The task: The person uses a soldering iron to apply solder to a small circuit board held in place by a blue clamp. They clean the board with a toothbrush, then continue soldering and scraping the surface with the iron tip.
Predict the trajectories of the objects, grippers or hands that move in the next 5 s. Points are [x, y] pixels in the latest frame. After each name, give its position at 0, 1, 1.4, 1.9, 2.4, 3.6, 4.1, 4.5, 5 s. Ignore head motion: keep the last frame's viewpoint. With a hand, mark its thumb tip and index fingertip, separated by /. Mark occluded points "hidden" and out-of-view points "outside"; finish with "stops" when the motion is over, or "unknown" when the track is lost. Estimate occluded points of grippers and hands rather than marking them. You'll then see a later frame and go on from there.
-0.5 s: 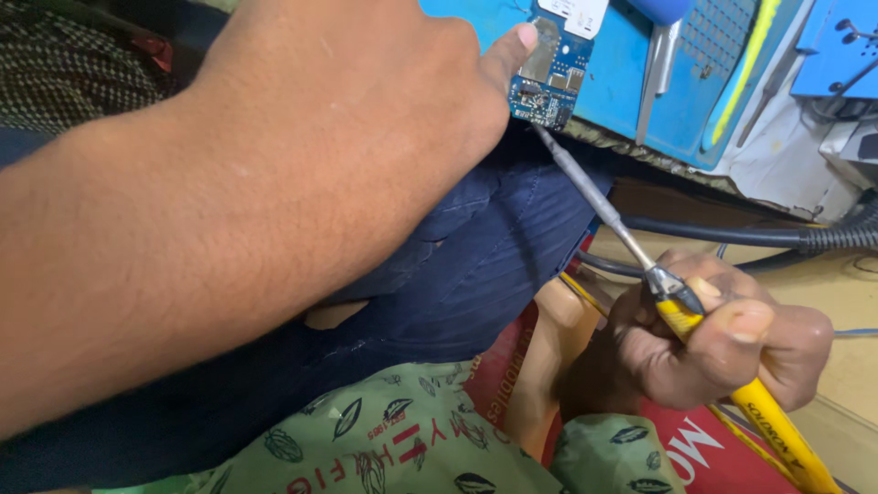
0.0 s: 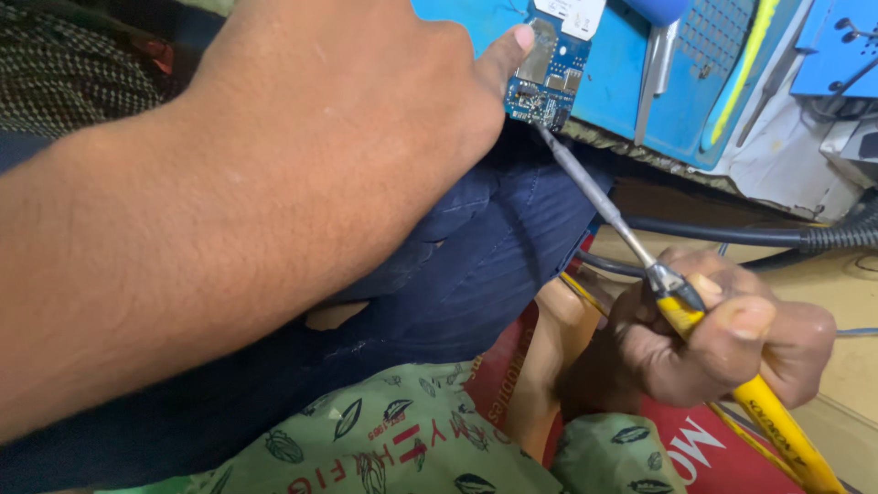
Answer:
yellow-handled soldering iron: [678, 305] [696, 303] [673, 303] [675, 303] [681, 307] [690, 302] [699, 299] [724, 304] [673, 301]
left hand: [376, 128]/[501, 22] [321, 183]/[393, 75] [317, 206]/[455, 26] [338, 220]/[393, 88] [304, 173]/[430, 28] [350, 141]/[380, 72] [306, 202]/[415, 40] [328, 185]/[433, 20] [323, 185]/[442, 18]
right hand: [749, 306]/[728, 327] [759, 304]/[746, 321] [752, 304]/[742, 323] [758, 303]/[730, 321] [760, 309]/[741, 324] [758, 305]/[737, 322] [777, 294]/[748, 317] [804, 293]/[780, 309] [750, 303]/[720, 319]

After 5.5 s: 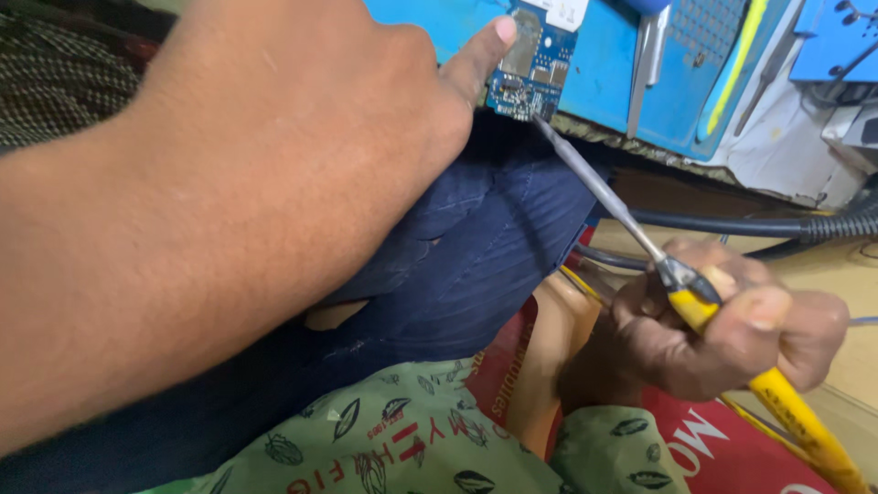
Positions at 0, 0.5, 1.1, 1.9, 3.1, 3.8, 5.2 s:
yellow-handled soldering iron: [691, 296] [685, 298] [686, 293] [690, 297] [689, 300] [683, 312] hidden
left hand: [323, 171]/[411, 23] [331, 159]/[427, 24] [302, 152]/[417, 29] [318, 144]/[424, 25] [305, 149]/[405, 34] [344, 108]/[467, 27] [320, 117]/[466, 20]
right hand: [766, 302]/[742, 314] [760, 293]/[728, 313] [763, 288]/[731, 317] [772, 293]/[742, 319] [767, 296]/[742, 309] [675, 271]/[754, 316] unknown

